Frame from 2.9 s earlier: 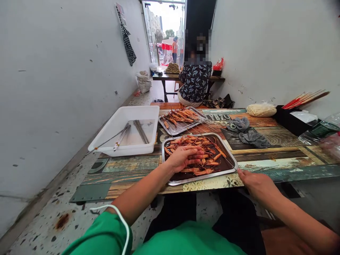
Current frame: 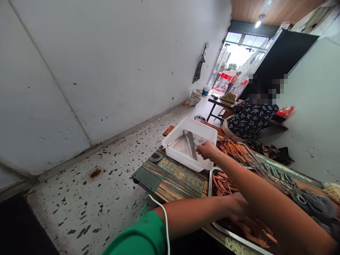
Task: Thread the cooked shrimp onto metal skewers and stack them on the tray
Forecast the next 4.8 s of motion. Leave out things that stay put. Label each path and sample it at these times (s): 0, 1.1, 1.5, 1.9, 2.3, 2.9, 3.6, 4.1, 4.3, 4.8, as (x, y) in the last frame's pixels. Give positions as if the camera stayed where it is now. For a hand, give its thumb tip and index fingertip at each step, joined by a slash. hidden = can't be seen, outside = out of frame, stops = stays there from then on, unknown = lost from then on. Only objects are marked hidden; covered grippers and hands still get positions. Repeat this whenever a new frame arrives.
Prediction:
bunch of metal skewers: (192, 147) (323, 253) (319, 249) outside (289, 218) (279, 220) (278, 221) (279, 222) (278, 222) (275, 221)
left hand: (265, 218)/(272, 223) (269, 207)/(265, 200) (268, 209)/(264, 202) (270, 209)/(263, 202) (276, 210)/(272, 206) (282, 214)/(270, 211) (279, 214)/(274, 216) (281, 218)/(272, 214) (280, 216)/(269, 213) (279, 213)/(266, 210)
right hand: (194, 144)/(194, 143) outside (314, 245)/(316, 246) (336, 245)/outside (299, 239)/(292, 238) (281, 233)/(274, 232) (281, 233)/(275, 233) (283, 234)/(275, 233) (281, 233)/(274, 234) (278, 234)/(270, 232)

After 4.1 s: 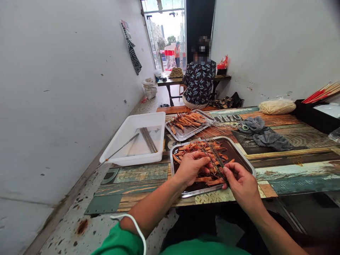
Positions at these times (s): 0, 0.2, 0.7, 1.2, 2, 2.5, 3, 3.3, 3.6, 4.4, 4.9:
bunch of metal skewers: (217, 161) (217, 162) (215, 162) (215, 165) (215, 169) (215, 170) (215, 170) (215, 170) (215, 170) (215, 170) (219, 169)
left hand: (214, 158)/(212, 159) (213, 157)/(211, 158) (212, 156)/(209, 158) (213, 156)/(207, 159) (212, 157)/(208, 158) (212, 156)/(208, 158) (212, 156)/(208, 158) (213, 158)/(209, 159) (212, 158)/(208, 159) (212, 156)/(210, 161) (206, 147)/(200, 150)
right hand: (223, 167)/(223, 170) (223, 167)/(223, 170) (221, 170)/(220, 171) (220, 169)/(219, 173) (219, 170)/(219, 174) (220, 169)/(220, 174) (218, 170)/(217, 175) (219, 170)/(218, 175) (219, 170)/(219, 174) (219, 174)/(219, 176) (250, 200)/(245, 203)

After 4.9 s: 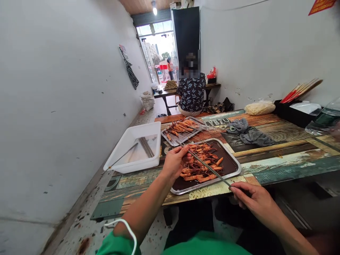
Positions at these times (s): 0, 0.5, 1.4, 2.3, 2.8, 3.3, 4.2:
bunch of metal skewers: (205, 164) (205, 154) (211, 163) (211, 152) (197, 141) (247, 161) (250, 158)
left hand: (190, 146)/(188, 149) (221, 161)/(217, 164) (212, 158)/(213, 161) (212, 147)/(214, 151) (200, 138)/(201, 139) (258, 157)/(256, 157) (252, 150)/(250, 156)
right hand: (232, 188)/(229, 192) (230, 179)/(224, 182) (228, 185)/(224, 183) (239, 185)/(238, 185) (269, 146)/(266, 145) (283, 139)/(284, 136) (285, 147)/(284, 148)

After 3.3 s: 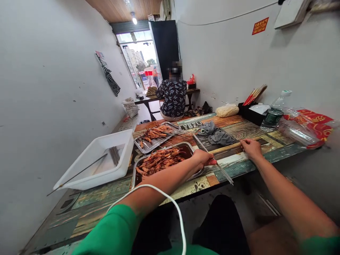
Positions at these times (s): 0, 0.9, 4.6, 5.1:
left hand: (216, 155)/(214, 156) (213, 150)/(211, 155) (165, 140)/(165, 140) (170, 135)/(170, 136)
right hand: (239, 137)/(241, 134) (243, 143)/(243, 145) unknown

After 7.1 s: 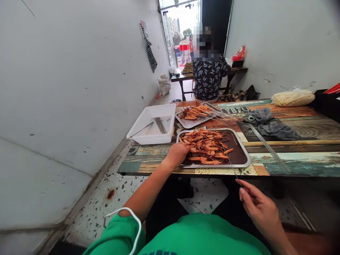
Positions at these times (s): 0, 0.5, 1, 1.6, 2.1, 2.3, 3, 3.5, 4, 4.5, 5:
single metal skewer: (233, 168) (230, 170) (224, 170) stops
cooked shrimp: hidden hidden (202, 141) (207, 144) stops
left hand: (190, 150)/(190, 149) (190, 142)/(188, 144) (208, 141)/(206, 142) (209, 144)/(209, 143) (209, 144)/(211, 143) (210, 144)/(211, 143) (212, 145)/(212, 145) (213, 147)/(213, 146) stops
right hand: (240, 191)/(237, 181) (239, 195)/(234, 183) (234, 194)/(228, 180) (235, 197)/(228, 184) (238, 198)/(229, 184) (238, 198)/(230, 185) (238, 197)/(230, 184) (238, 198)/(230, 184) (238, 196)/(230, 184) (238, 190)/(226, 184) (235, 195)/(228, 183)

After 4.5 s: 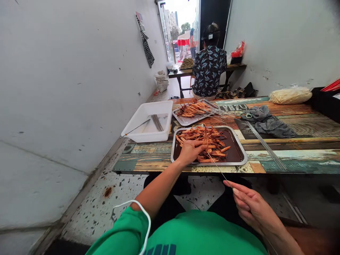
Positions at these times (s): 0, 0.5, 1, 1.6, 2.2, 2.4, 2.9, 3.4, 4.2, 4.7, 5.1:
single metal skewer: (219, 169) (217, 169) (220, 168) (218, 168) (216, 166) (215, 166) (215, 166) (216, 164) (218, 164) (216, 161) (215, 160)
cooked shrimp: (206, 140) (204, 140) (202, 138) (205, 139) (204, 138) (203, 138) (204, 139) (202, 138) stops
left hand: (208, 146)/(210, 146) (208, 145)/(209, 147) (205, 143)/(206, 143) (207, 145)/(209, 147) (208, 144)/(208, 145) (208, 144)/(209, 144) (208, 145)/(209, 145) (206, 142)/(205, 145) stops
right hand: (233, 188)/(222, 182) (231, 193)/(224, 181) (237, 197)/(228, 183) (236, 195)/(227, 181) (231, 189)/(219, 181) (229, 187)/(219, 180) (227, 185)/(218, 178) (227, 186)/(221, 175) (231, 185)/(224, 176) (228, 179)/(219, 173) (225, 181)/(221, 169)

